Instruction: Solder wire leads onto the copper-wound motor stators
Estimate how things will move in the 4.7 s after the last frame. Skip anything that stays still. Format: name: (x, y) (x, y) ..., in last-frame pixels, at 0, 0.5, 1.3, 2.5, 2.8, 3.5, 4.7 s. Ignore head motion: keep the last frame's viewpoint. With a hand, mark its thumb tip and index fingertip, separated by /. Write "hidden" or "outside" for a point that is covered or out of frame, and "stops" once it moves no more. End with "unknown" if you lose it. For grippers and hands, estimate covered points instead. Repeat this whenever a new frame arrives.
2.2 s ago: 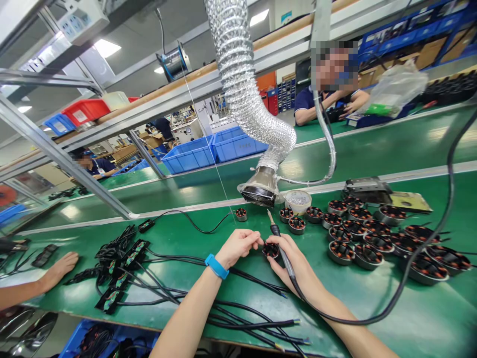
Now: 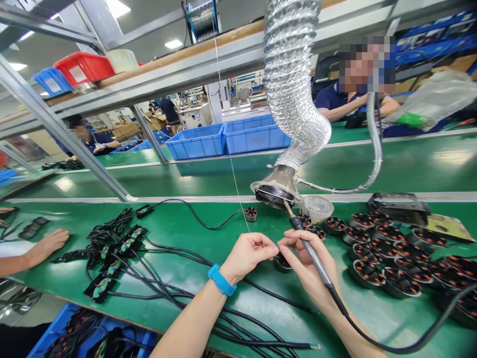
soldering iron: (313, 255) (311, 259) (307, 265) (300, 272) (319, 266) (339, 275) (344, 276)
thin solder wire: (231, 164) (230, 162) (241, 157) (238, 162) (235, 163) stops
left hand: (280, 249)/(275, 252) (279, 245)/(273, 247) (282, 265)/(280, 268) (279, 255)/(276, 260) (271, 249)/(270, 253) stops
right hand: (282, 248)/(289, 236) (280, 247)/(290, 242) (282, 257)/(284, 249) (283, 257)/(278, 251) (299, 248)/(298, 229) (305, 256)/(296, 252) (309, 255)/(300, 249)

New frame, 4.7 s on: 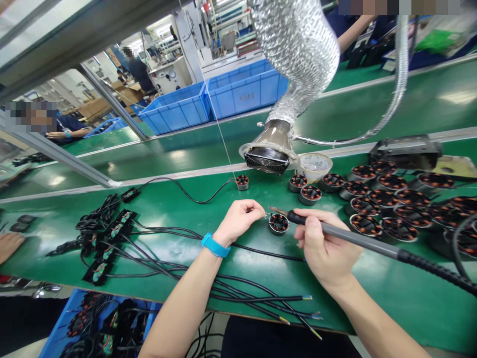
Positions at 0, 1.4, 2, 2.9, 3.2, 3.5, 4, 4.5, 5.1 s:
soldering iron: (347, 235) (291, 230) (359, 244) (354, 241) (355, 242) (355, 242) (296, 233) (288, 233) (289, 236)
thin solder wire: (218, 124) (217, 116) (216, 120) (219, 121) (219, 121) (219, 122) (219, 120) (219, 112) (215, 111)
right hand: (307, 217)/(296, 211) (278, 221)/(267, 206) (311, 220)/(299, 219) (313, 221)/(298, 221) (312, 221)/(298, 222) (312, 221)/(298, 222) (281, 218)/(274, 204) (277, 223)/(264, 208) (277, 224)/(267, 211)

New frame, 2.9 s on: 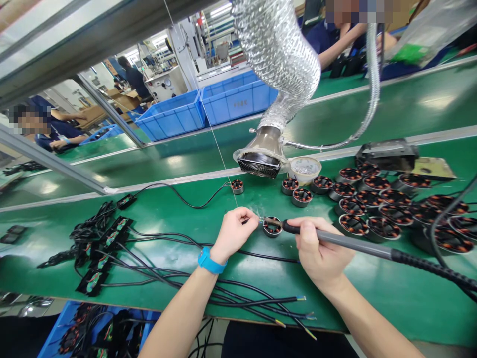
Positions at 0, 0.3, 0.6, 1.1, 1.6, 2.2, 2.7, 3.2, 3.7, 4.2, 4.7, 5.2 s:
soldering iron: (339, 240) (340, 240) (339, 240) (287, 234) (279, 235) (281, 238) (335, 279) (331, 280) (332, 272) (292, 241) (294, 241) (301, 240)
copper-wound motor stator: (272, 227) (272, 227) (272, 227) (270, 226) (268, 226) (267, 225) (272, 226) (272, 226) (272, 226) (272, 227) (280, 232) (287, 230)
thin solder wire: (211, 129) (213, 130) (212, 131) (208, 128) (193, 116) (189, 114) (191, 118) (194, 117) (195, 117) (191, 113) (202, 77) (229, 108)
left hand: (258, 219)/(257, 223) (258, 220)/(258, 224) (257, 219)/(258, 223) (259, 218)/(260, 223) (261, 222)/(261, 225) (261, 222)/(259, 226) (261, 225)/(259, 229) (262, 223)/(259, 228) (261, 223)/(260, 227) (260, 223)/(260, 227) (260, 226)/(260, 229) (251, 201)/(254, 201)
right hand: (301, 221)/(288, 222) (301, 222)/(288, 223) (301, 222)/(288, 223) (273, 220)/(266, 207) (269, 225)/(256, 211) (269, 226)/(260, 213) (304, 251)/(294, 250) (299, 249)/(287, 250) (302, 242)/(291, 237) (276, 232)/(276, 213) (279, 235)/(273, 217) (287, 234)/(286, 216)

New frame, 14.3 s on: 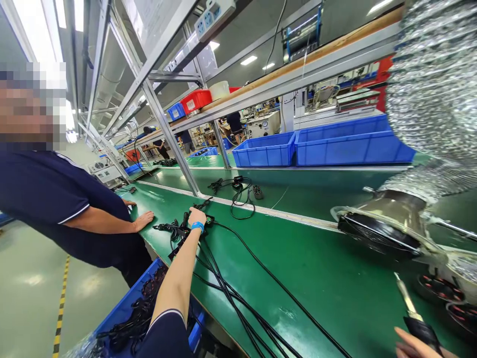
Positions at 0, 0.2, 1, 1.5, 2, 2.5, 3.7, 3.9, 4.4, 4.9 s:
black cable with wire leads: (265, 268) (277, 279) (292, 291) (292, 291) (292, 291) (292, 291) (294, 293) (292, 288) (298, 294) (295, 286)
thin solder wire: (287, 189) (288, 188) (295, 180) (306, 190) (317, 192) (319, 184) (332, 182) (336, 187) (329, 184) (321, 183)
left hand: (205, 211)/(200, 209) (209, 209)/(206, 206) (307, 271)/(311, 279) outside (417, 346)/(409, 355) (424, 357)/outside outside outside/(408, 355) outside (431, 344)/(412, 342)

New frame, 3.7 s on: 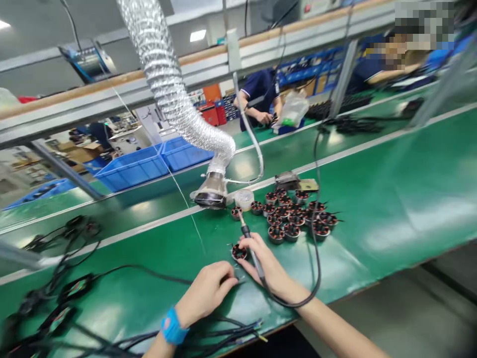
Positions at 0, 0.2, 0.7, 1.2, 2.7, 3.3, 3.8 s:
left hand: (238, 276)/(236, 281) (223, 247)/(222, 251) (229, 249)/(228, 256) (222, 239)/(223, 244) (224, 246)/(225, 253) (235, 257)/(226, 268) (233, 257)/(227, 268)
right hand: (245, 258)/(241, 248) (244, 259)/(239, 247) (233, 247)/(233, 245) (232, 243)/(234, 241) (231, 249)/(234, 249) stops

